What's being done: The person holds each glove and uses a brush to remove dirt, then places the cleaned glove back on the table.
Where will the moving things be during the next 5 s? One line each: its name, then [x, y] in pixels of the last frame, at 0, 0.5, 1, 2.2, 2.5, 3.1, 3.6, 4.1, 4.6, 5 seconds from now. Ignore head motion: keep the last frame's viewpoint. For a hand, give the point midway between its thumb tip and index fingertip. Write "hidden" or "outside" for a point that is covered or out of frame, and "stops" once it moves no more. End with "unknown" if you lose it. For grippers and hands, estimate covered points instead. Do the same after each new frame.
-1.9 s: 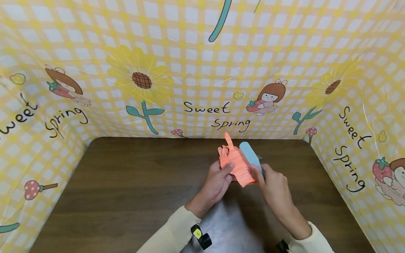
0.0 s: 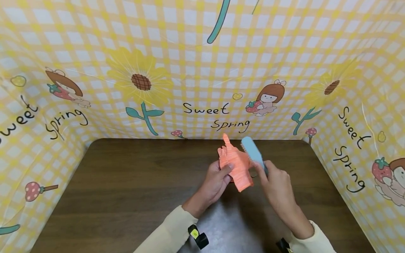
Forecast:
light blue cleaning brush: [255, 153] [249, 156] [260, 152] [254, 153] [255, 151] [250, 155] [255, 153] [244, 160] [262, 150] [250, 151]
right hand: [249, 166] [246, 168] [254, 164] [250, 165] [249, 165] [247, 168] [251, 165] [242, 173] [255, 162] [245, 163]

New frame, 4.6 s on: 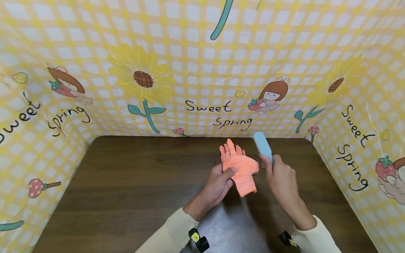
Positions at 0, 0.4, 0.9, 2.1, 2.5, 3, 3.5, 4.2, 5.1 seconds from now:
pair of orange knit gloves: [240, 167] [240, 167] [235, 164] [229, 160] [231, 165] stops
light blue cleaning brush: [265, 148] [253, 150] [242, 154] [236, 155] [234, 155] [234, 156] [235, 155] [238, 153] [251, 151]
left hand: [230, 163] [230, 162] [225, 162] [223, 162] [222, 158] [222, 159] [224, 159] [228, 169] [225, 164]
right hand: [257, 160] [247, 161] [232, 171] [232, 172] [231, 175] [232, 173] [235, 171] [234, 172] [232, 164]

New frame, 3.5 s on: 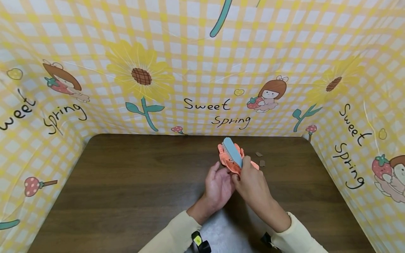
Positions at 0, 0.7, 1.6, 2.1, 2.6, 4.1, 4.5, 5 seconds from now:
pair of orange knit gloves: [230, 163] [231, 162] [229, 163] [225, 163] [222, 160] [238, 164] stops
light blue cleaning brush: [234, 153] [237, 152] [249, 150] [248, 151] [252, 156] [254, 161] [261, 157] [252, 163]
small brown scrap of dirt: hidden hidden [235, 166] [230, 167] [226, 162] [245, 161] stops
left hand: [223, 158] [227, 167] [224, 162] [221, 162] [216, 159] [231, 161] stops
right hand: [233, 169] [232, 170] [231, 162] [233, 166] [245, 169] [251, 172] [255, 168] [250, 175]

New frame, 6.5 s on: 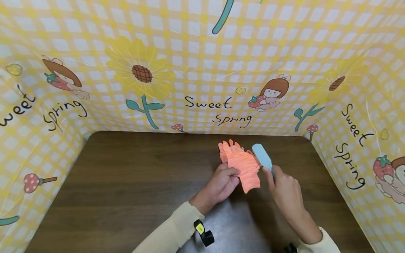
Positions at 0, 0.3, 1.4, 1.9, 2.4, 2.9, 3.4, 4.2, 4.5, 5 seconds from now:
pair of orange knit gloves: [242, 164] [239, 165] [239, 165] [235, 166] [238, 165] [233, 165] [236, 163] [232, 164] [234, 164] [229, 164]
light blue cleaning brush: [264, 158] [262, 157] [259, 155] [244, 160] [258, 153] [242, 158] [255, 152] [242, 158] [249, 155] [238, 163]
left hand: [233, 162] [233, 162] [231, 164] [229, 163] [231, 165] [226, 162] [226, 164] [224, 160] [225, 162] [224, 159]
right hand: [260, 171] [257, 168] [253, 168] [244, 172] [254, 164] [242, 171] [250, 164] [241, 170] [247, 167] [238, 174]

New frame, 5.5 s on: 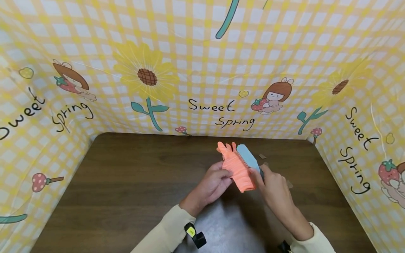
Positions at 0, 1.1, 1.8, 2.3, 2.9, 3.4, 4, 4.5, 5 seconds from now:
light blue cleaning brush: [250, 160] [247, 160] [243, 164] [260, 156] [243, 163] [252, 161] [244, 163] [252, 160] [240, 166]
right hand: [247, 171] [246, 173] [242, 177] [254, 170] [242, 176] [249, 174] [242, 176] [249, 171] [240, 180]

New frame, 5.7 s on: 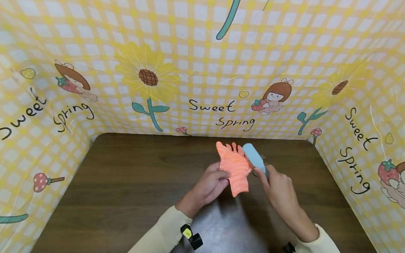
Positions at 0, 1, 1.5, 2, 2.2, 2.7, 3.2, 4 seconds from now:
light blue cleaning brush: [256, 159] [253, 160] [238, 169] [247, 163] [255, 158] [241, 165] [254, 160] [251, 161]
right hand: [253, 172] [249, 173] [238, 181] [245, 174] [250, 171] [241, 178] [249, 172] [248, 175]

